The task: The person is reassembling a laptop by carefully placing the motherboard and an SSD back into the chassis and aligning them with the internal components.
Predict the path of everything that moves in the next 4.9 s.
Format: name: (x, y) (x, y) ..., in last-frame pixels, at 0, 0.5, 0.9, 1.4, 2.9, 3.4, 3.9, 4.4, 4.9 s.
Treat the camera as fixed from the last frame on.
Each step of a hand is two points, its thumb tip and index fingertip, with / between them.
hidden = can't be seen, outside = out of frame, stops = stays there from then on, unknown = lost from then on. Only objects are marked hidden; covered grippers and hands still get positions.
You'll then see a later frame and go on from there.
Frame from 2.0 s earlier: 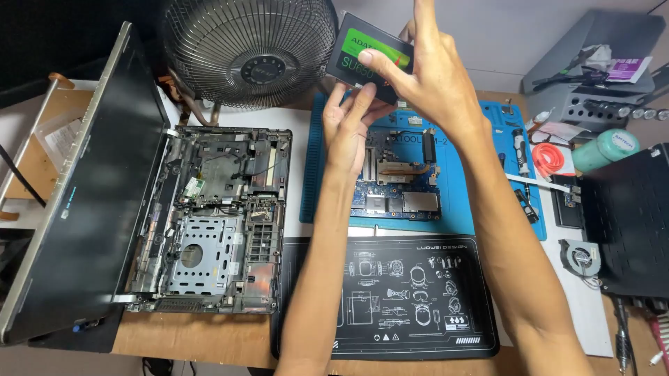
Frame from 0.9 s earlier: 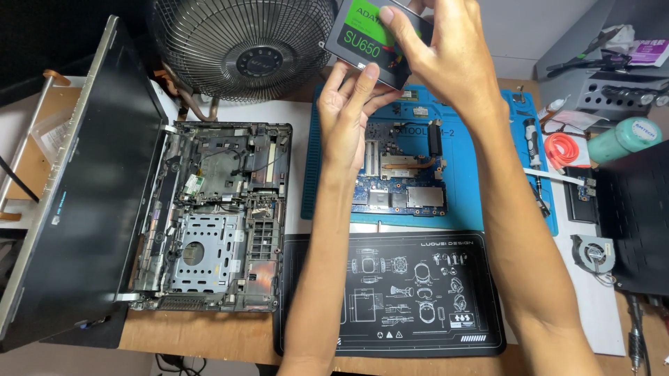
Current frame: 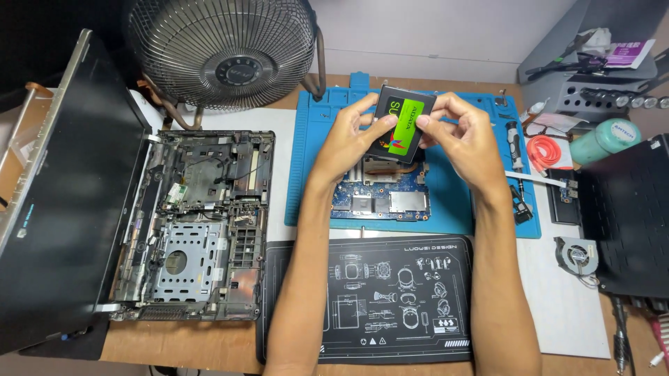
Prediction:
black and green ADATA SSD: (400, 124) (396, 106) (387, 121) (389, 120) (404, 117) (402, 108) (419, 115) (412, 129) (408, 137)
left hand: (389, 117)/(392, 96) (391, 106)/(382, 82) (383, 104)/(382, 91) (382, 103)/(381, 94) (413, 129)/(407, 110) (412, 129)/(405, 100) (428, 140)/(419, 101) (422, 134)/(415, 100) (418, 127)/(414, 108)
right hand: (420, 119)/(419, 112) (413, 134)/(413, 125) (412, 146)/(411, 141) (405, 146)/(404, 138) (424, 122)/(425, 117) (423, 122)/(425, 114) (439, 107)/(441, 101) (430, 119)/(434, 111) (424, 121)/(426, 117)

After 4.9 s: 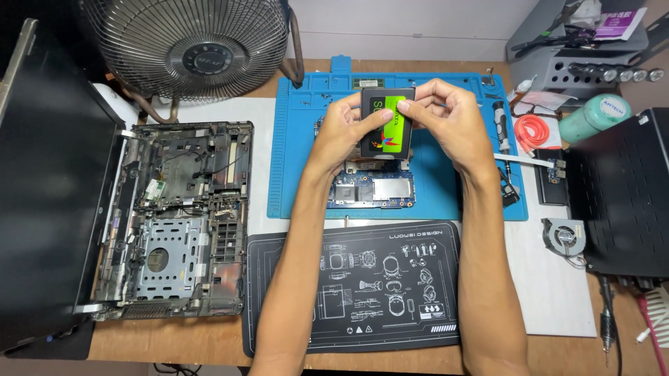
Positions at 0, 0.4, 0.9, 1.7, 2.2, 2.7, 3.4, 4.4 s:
black and green ADATA SSD: (387, 123) (372, 127) (357, 125) (289, 118) (281, 121) (308, 143) (321, 150) (316, 126)
black screwdriver with blue cap: hidden (477, 183) (476, 169) (497, 97) (357, 97) (341, 112) (347, 111) (412, 85)
left hand: (396, 113)/(392, 93) (384, 109)/(378, 96) (362, 107)/(355, 96) (282, 113)/(272, 104) (272, 117)/(275, 99) (301, 131)/(291, 100) (315, 142)/(304, 106) (311, 117)/(327, 113)
right hand: (402, 106)/(405, 102) (438, 114)/(440, 106) (479, 147)/(484, 136) (497, 88)/(493, 95) (368, 102)/(361, 89) (354, 120)/(347, 112) (361, 116)/(354, 106) (443, 79)/(445, 72)

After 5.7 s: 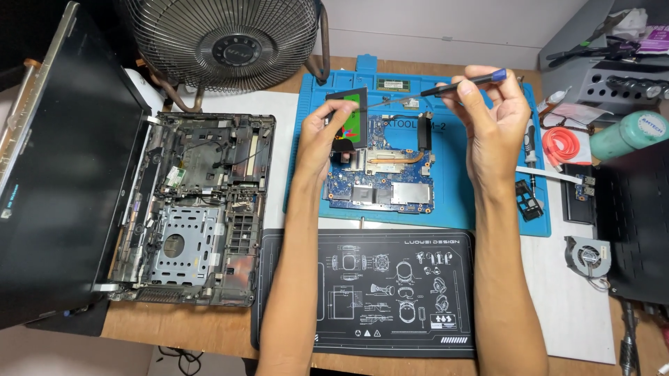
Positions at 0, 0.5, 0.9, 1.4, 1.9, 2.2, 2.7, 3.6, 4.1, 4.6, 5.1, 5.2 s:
black and green ADATA SSD: (347, 119) (341, 105) (344, 109) (345, 109) (343, 109) (342, 109) (343, 109) (304, 107) (300, 117) (328, 116) (333, 117) (334, 117)
black screwdriver with blue cap: (441, 90) (474, 83) (465, 86) (460, 89) (457, 93) (456, 93) (456, 98) (404, 103) (374, 114) (425, 91) (426, 96) (426, 96)
left hand: (350, 106)/(356, 109) (344, 109)/(342, 92) (355, 117)/(349, 93) (356, 117)/(346, 90) (355, 119)/(344, 90) (355, 119)/(344, 91) (355, 119)/(342, 89) (307, 109)/(278, 96) (302, 119)/(262, 81) (335, 105)/(337, 97) (344, 111)/(341, 108) (348, 113)/(344, 108)
right hand: (465, 81)/(469, 71) (510, 68)/(564, 52) (497, 72)/(549, 56) (486, 73)/(537, 58) (498, 80)/(536, 64) (507, 78)/(532, 67) (491, 77)/(531, 76) (415, 100)/(413, 89) (382, 121)/(376, 111) (456, 88)/(458, 78) stops

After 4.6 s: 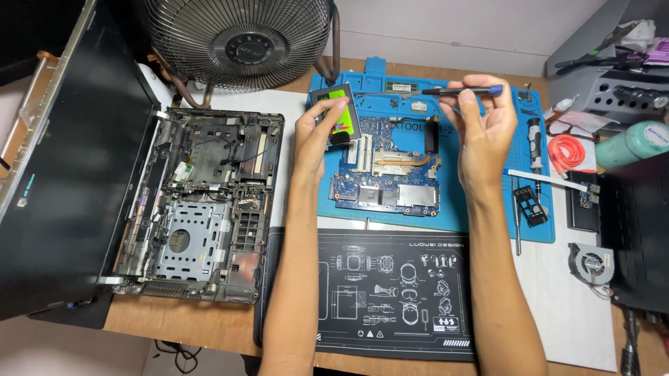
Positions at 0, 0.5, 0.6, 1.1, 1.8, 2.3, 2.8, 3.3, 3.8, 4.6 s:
black and green ADATA SSD: (336, 115) (341, 115) (342, 116) (342, 115) (346, 116) (349, 117) (358, 130) (361, 144) (362, 147) (363, 150)
black screwdriver with blue cap: (434, 92) (435, 97) (434, 97) (435, 97) (436, 97) (435, 99) (494, 85) (471, 91) (473, 92) (475, 101)
left hand: (344, 104)/(345, 96) (352, 110)/(349, 107) (356, 112)/(352, 107) (347, 108)/(347, 105) (349, 107)/(353, 110) (352, 108)/(358, 109) (361, 116)/(348, 110) (368, 119)/(379, 113) (371, 123)/(380, 118) (375, 126)/(383, 124)
right hand: (465, 90)/(468, 80) (463, 93)/(464, 83) (462, 92)/(464, 83) (463, 91)/(465, 82) (466, 90)/(468, 83) (453, 91)/(465, 89) (529, 75)/(581, 68) (504, 81)/(554, 67) (514, 84)/(555, 73) (516, 83)/(556, 83)

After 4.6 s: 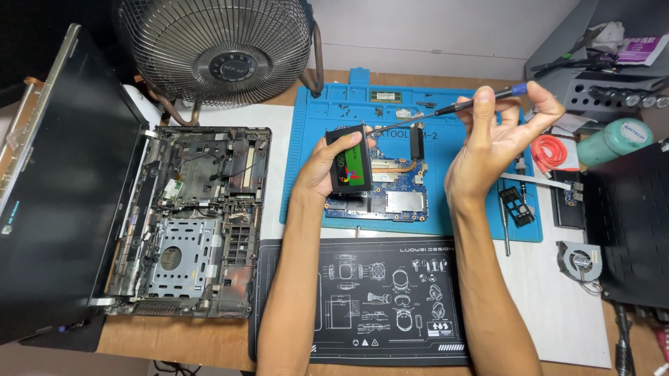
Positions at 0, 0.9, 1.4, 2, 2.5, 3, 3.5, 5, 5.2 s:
black and green ADATA SSD: (349, 160) (305, 135) (298, 106) (301, 108) (335, 110) (341, 115) (345, 113) (337, 120) (336, 121)
black screwdriver with blue cap: (452, 109) (373, 116) (365, 125) (414, 110) (419, 109) (424, 109) (441, 105) (440, 107) (440, 115)
left hand: (359, 136)/(368, 133) (289, 118)/(287, 113) (294, 116)/(275, 101) (301, 122)/(304, 104) (344, 121)/(341, 111) (345, 121)/(345, 116) (335, 114)/(348, 106) (350, 133)/(338, 101) (350, 134)/(337, 102)
right hand: (488, 91)/(526, 89) (383, 121)/(383, 111) (374, 134)/(373, 122) (436, 111)/(437, 98) (450, 107)/(452, 97) (455, 106)/(455, 97) (472, 100)/(473, 91) (470, 96)/(514, 82) (468, 97)/(516, 96)

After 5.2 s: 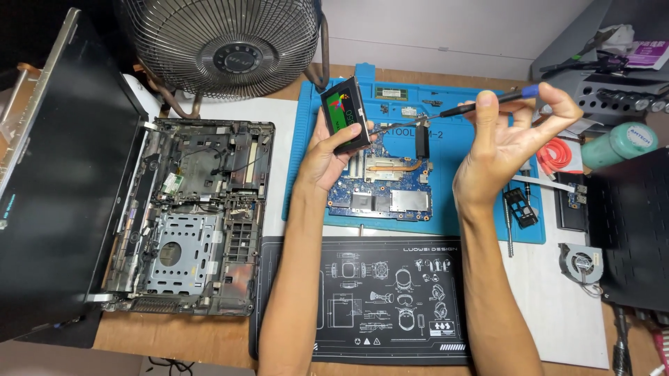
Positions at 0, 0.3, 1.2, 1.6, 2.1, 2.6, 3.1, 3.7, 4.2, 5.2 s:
black and green ADATA SSD: (345, 115) (345, 117) (346, 116) (344, 115) (323, 112) (308, 109) (298, 105) (289, 117) (336, 125) (354, 131)
black screwdriver with blue cap: (458, 111) (461, 113) (459, 114) (460, 106) (440, 86) (389, 36) (412, 86) (365, 111) (437, 111) (447, 106)
left hand: (360, 129)/(346, 96) (360, 130)/(345, 97) (361, 129)/(347, 96) (358, 127)/(343, 95) (340, 119)/(327, 96) (325, 113)/(311, 92) (317, 112)/(299, 89) (291, 110)/(232, 85) (354, 123)/(352, 106) (370, 131)/(368, 123)
right hand: (488, 93)/(539, 93) (493, 93)/(540, 95) (498, 92)/(535, 101) (502, 88)/(531, 90) (487, 58)/(522, 20) outside (431, 76)/(432, 67) (368, 112)/(369, 103) (461, 107)/(468, 97) (466, 99)/(470, 85)

